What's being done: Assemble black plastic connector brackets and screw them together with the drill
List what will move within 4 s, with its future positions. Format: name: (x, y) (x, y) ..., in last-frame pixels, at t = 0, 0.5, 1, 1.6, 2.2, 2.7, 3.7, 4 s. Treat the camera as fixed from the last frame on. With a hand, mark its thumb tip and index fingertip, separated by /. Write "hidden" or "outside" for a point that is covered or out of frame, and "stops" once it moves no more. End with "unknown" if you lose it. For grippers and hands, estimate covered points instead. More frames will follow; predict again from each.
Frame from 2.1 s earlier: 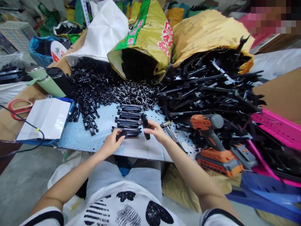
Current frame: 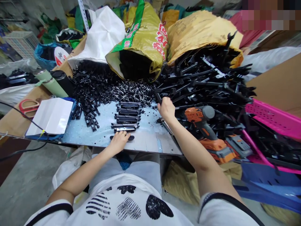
black plastic bracket sleeve: (123, 137) (125, 137) (124, 135) (124, 135) (124, 135) (125, 134) (128, 137) (130, 141)
long forked black plastic arm: (159, 99) (143, 147) (141, 146) (140, 142) (144, 144) stops
short black plastic connector: hidden hidden hidden (126, 143) (120, 145) (120, 145) hidden hidden
left hand: (127, 139)/(131, 134) (136, 149)/(133, 137) (134, 151)/(132, 138) (133, 148)/(129, 139) (111, 103)/(111, 101) (114, 133)/(112, 132) (123, 144)/(126, 138) (134, 147)/(133, 137)
right hand: (159, 104)/(161, 102) (143, 148)/(146, 145) (140, 150)/(143, 146) (140, 145)/(144, 142) (146, 138)/(147, 135) (151, 110)/(150, 110) (138, 140)/(135, 139) (138, 147)/(135, 138)

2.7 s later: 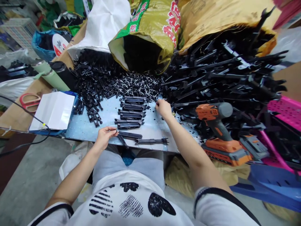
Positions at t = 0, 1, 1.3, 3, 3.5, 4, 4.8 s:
orange and grey cordless drill: (220, 132) (220, 132) (220, 132) hidden (218, 131) (166, 95) (138, 88)
black plastic bracket sleeve: (130, 135) (133, 137) (135, 140) hidden hidden hidden hidden
left hand: (117, 130)/(115, 129) (126, 141)/(130, 135) (138, 145)/(137, 134) (137, 104)/(131, 99) (143, 111)/(133, 103) (148, 115)/(140, 104) (149, 116)/(141, 105)
right hand: (157, 105)/(156, 105) (143, 138)/(139, 136) (142, 144)/(140, 135) unknown

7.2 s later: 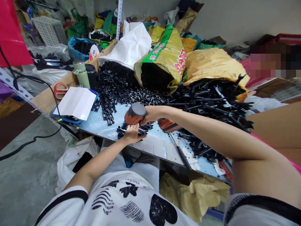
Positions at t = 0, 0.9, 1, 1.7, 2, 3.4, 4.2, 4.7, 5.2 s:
orange and grey cordless drill: (144, 119) (178, 109) (179, 111) (175, 121) (173, 127) (211, 142) (207, 150) (215, 152) (209, 147)
bunch of assembled black brackets: (134, 129) (134, 129) (134, 129) (134, 129) (134, 129) (134, 129) (134, 129) (139, 121) (137, 120)
left hand: (147, 136)/(140, 124) (145, 115)/(145, 109) (145, 114)/(145, 109) (147, 136)/(143, 124) (139, 143)/(140, 128) (141, 139)/(139, 137) (138, 142)/(138, 138) (143, 125)/(142, 122) (142, 135)/(139, 138)

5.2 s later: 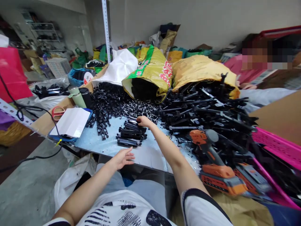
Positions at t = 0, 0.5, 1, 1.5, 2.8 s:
bunch of assembled black brackets: (132, 132) (133, 143) (82, 187) hidden hidden
left hand: (132, 147)/(132, 151) (127, 139)/(126, 141) (67, 187)/(72, 186) (77, 171)/(74, 167) (125, 145)/(126, 142)
right hand: (140, 125)/(137, 121) (129, 139)/(128, 134) (69, 185)/(76, 172) (87, 184)/(86, 171) (136, 97)/(137, 95)

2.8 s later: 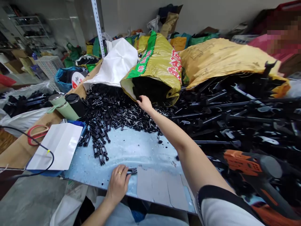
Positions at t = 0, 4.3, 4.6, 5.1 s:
folded white paper sheet: (56, 146) (46, 151) (54, 146) (43, 152)
short black plastic connector: (129, 171) (123, 178) stops
left hand: (129, 176)/(131, 169) (59, 162)/(52, 150) (52, 153)/(42, 148) (50, 177)/(53, 172)

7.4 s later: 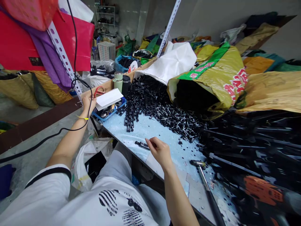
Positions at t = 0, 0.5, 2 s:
right hand: (147, 140)/(150, 145) (145, 141)/(148, 146) (160, 153)/(160, 155)

